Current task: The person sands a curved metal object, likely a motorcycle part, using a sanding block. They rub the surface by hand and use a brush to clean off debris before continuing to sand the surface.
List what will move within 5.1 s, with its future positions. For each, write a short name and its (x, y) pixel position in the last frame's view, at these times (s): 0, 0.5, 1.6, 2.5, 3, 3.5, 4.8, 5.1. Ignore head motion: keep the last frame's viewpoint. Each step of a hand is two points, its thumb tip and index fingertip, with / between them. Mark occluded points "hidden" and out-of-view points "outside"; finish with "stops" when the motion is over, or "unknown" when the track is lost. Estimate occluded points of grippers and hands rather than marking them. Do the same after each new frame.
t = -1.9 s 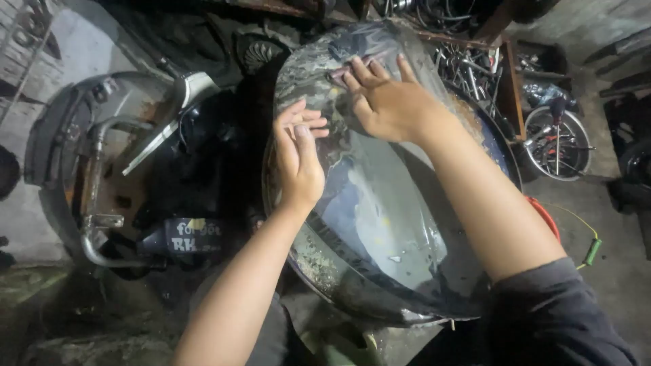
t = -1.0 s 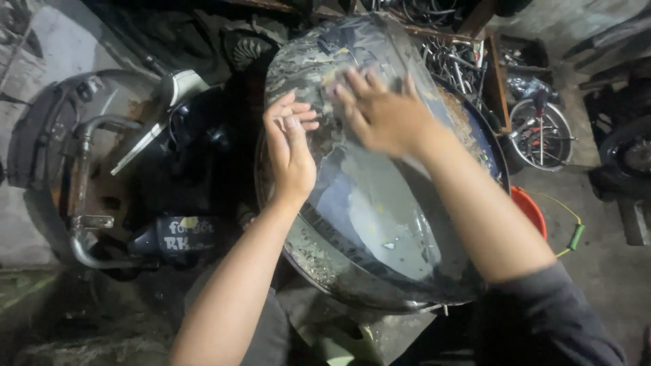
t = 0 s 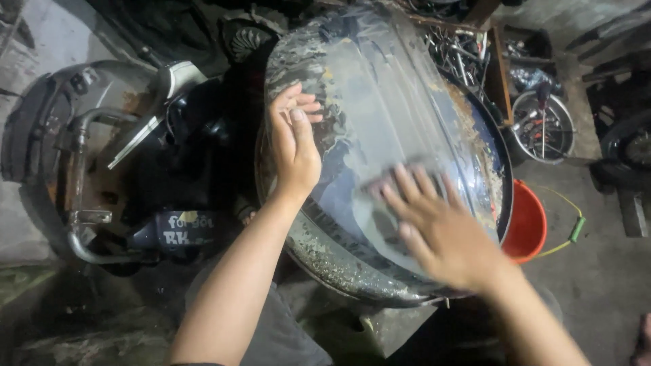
dark reddish sanding block: (397, 178) (344, 48) (340, 53) (368, 121) (352, 103) (382, 200) (364, 159) (337, 92)
left hand: (297, 114)/(298, 88) (293, 112)/(292, 86) (292, 114)/(291, 86) (296, 114)/(297, 90) (292, 113)/(294, 87) (294, 114)/(296, 88) (285, 113)/(286, 89) (283, 114)/(285, 89)
right hand: (397, 225)/(378, 183) (330, 74)/(327, 49) (327, 71)/(334, 71) (370, 150)/(348, 119) (341, 144)/(332, 109) (382, 261)/(365, 210) (349, 223)/(348, 172) (323, 139)/(325, 103)

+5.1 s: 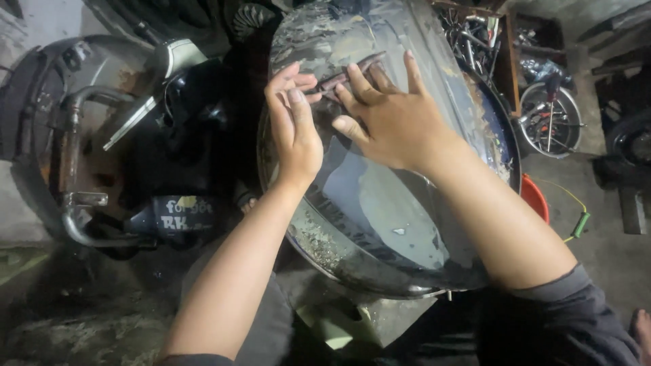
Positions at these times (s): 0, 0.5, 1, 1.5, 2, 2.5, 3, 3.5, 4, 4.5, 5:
curved grey metal scooter cowl: (382, 142) (382, 139) (382, 141) (378, 142) (384, 143) (381, 142) (381, 140) (396, 144) (408, 149) (413, 138) (418, 136)
dark reddish sanding block: (352, 74) (422, 240) (388, 122) (369, 85) (419, 209) (377, 51) (373, 71) (424, 219) (539, 167) (507, 158) (496, 185)
left hand: (294, 94)/(296, 68) (310, 98)/(315, 71) (301, 94)/(309, 69) (299, 96)/(306, 69) (304, 98)/(310, 72) (299, 94)/(301, 68) (296, 94)/(298, 68) (307, 102)/(310, 75) (317, 101)/(317, 74) stops
right hand: (335, 124)/(337, 86) (414, 305)/(405, 252) (363, 182)/(362, 124) (359, 132)/(350, 91) (409, 274)/(403, 221) (355, 90)/(358, 57) (357, 117)/(356, 79) (460, 275)/(416, 236) (570, 173)/(560, 167) (511, 164)/(520, 152) (492, 188)/(492, 177)

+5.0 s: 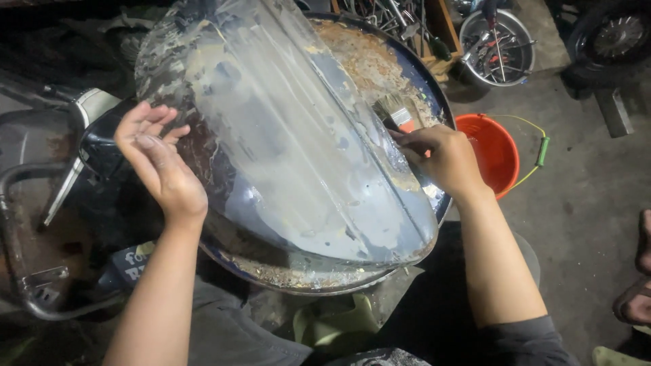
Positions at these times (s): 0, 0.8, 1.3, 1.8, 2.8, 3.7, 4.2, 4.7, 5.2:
curved grey metal scooter cowl: (287, 132) (288, 130) (290, 130) (286, 132) (256, 152) (251, 151) (249, 147) (254, 150) (259, 147)
orange-handled paintbrush: (408, 125) (412, 129) (441, 114) (451, 108) hidden (309, 86) outside (374, 172) outside
right hand: (406, 153)/(402, 142) (420, 148)/(431, 139) (456, 105)/(460, 100) (470, 101)/(484, 87) unknown

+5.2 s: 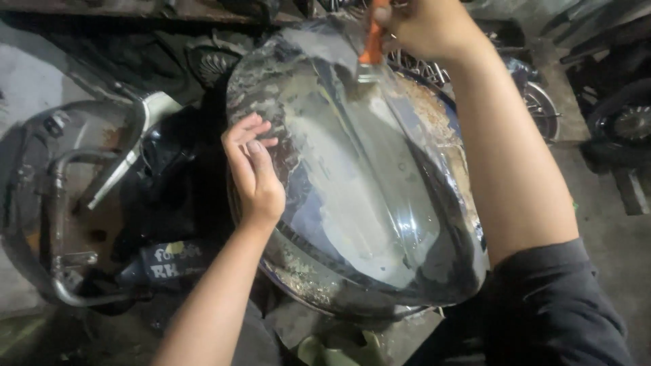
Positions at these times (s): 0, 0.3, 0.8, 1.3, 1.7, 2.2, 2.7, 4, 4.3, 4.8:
curved grey metal scooter cowl: (354, 168) (353, 166) (363, 170) (363, 170) (361, 164) (364, 157) (358, 160) (334, 174) (336, 174) (332, 169)
orange-handled paintbrush: (373, 47) (374, 46) (471, 244) (410, 113) (502, 154) (490, 145) (512, 130) (411, 210) (406, 207) (278, 45)
left hand: (252, 145)/(254, 120) (252, 145)/(255, 121) (379, 212)/(386, 194) (324, 151)/(319, 128) (256, 123)/(257, 103) (249, 122)/(248, 102) (247, 124)/(246, 103) (231, 128)/(229, 105) stops
right hand: (382, 23)/(378, 19) (392, 32)/(388, 33) (489, 236)/(486, 240) (434, 104)/(424, 105) (532, 145)/(538, 135) (490, 142)/(502, 134) (535, 126)/(556, 116) (434, 208)/(425, 218) (420, 204)/(417, 200) (298, 42)/(283, 45)

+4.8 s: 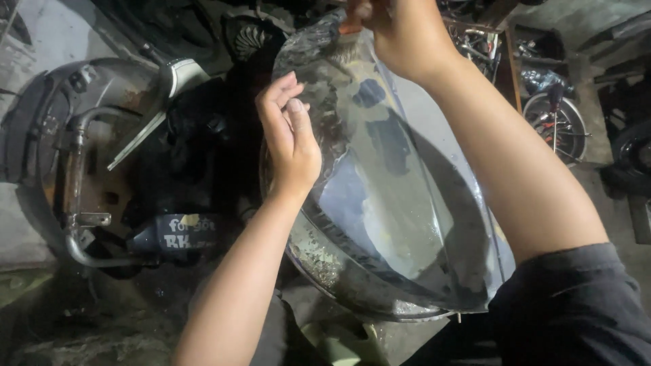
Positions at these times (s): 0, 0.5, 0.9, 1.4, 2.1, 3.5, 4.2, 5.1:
orange-handled paintbrush: (352, 22) (447, 230) (426, 157) (370, 75) (431, 167) (379, 31) (586, 181) (531, 167)
right hand: (373, 22)/(359, 23) (471, 232)/(469, 252) (438, 142)/(444, 147) (378, 61)/(383, 68) (446, 154)/(449, 153) (389, 13)/(388, 27) (621, 185)/outside (538, 164)/(549, 153)

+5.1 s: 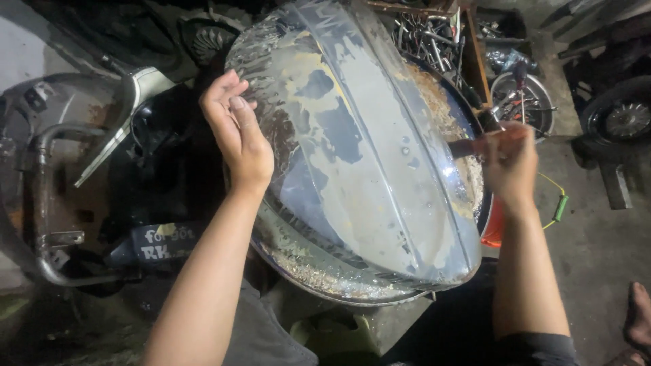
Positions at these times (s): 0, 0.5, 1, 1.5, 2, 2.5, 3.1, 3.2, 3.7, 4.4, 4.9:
curved grey metal scooter cowl: (348, 147) (345, 151) (335, 152) (334, 156) (332, 153) (331, 156) (328, 159) stops
orange-handled paintbrush: (483, 144) (436, 79) (324, 17) (418, 187) (345, 39) (362, 99) (404, 233) (382, 185) (289, 41) (355, 199) (331, 132)
left hand: (235, 102)/(232, 77) (234, 104)/(230, 80) (229, 103)/(228, 78) stops
right hand: (489, 141)/(498, 129) (448, 59)/(474, 40) (338, 7)/(329, 13) (437, 186)/(440, 184) (356, 24)/(357, 18) (373, 93)/(378, 85) (424, 237)/(423, 230) (395, 179)/(389, 177) (300, 15)/(308, 31) (383, 198)/(365, 196) (347, 123)/(340, 122)

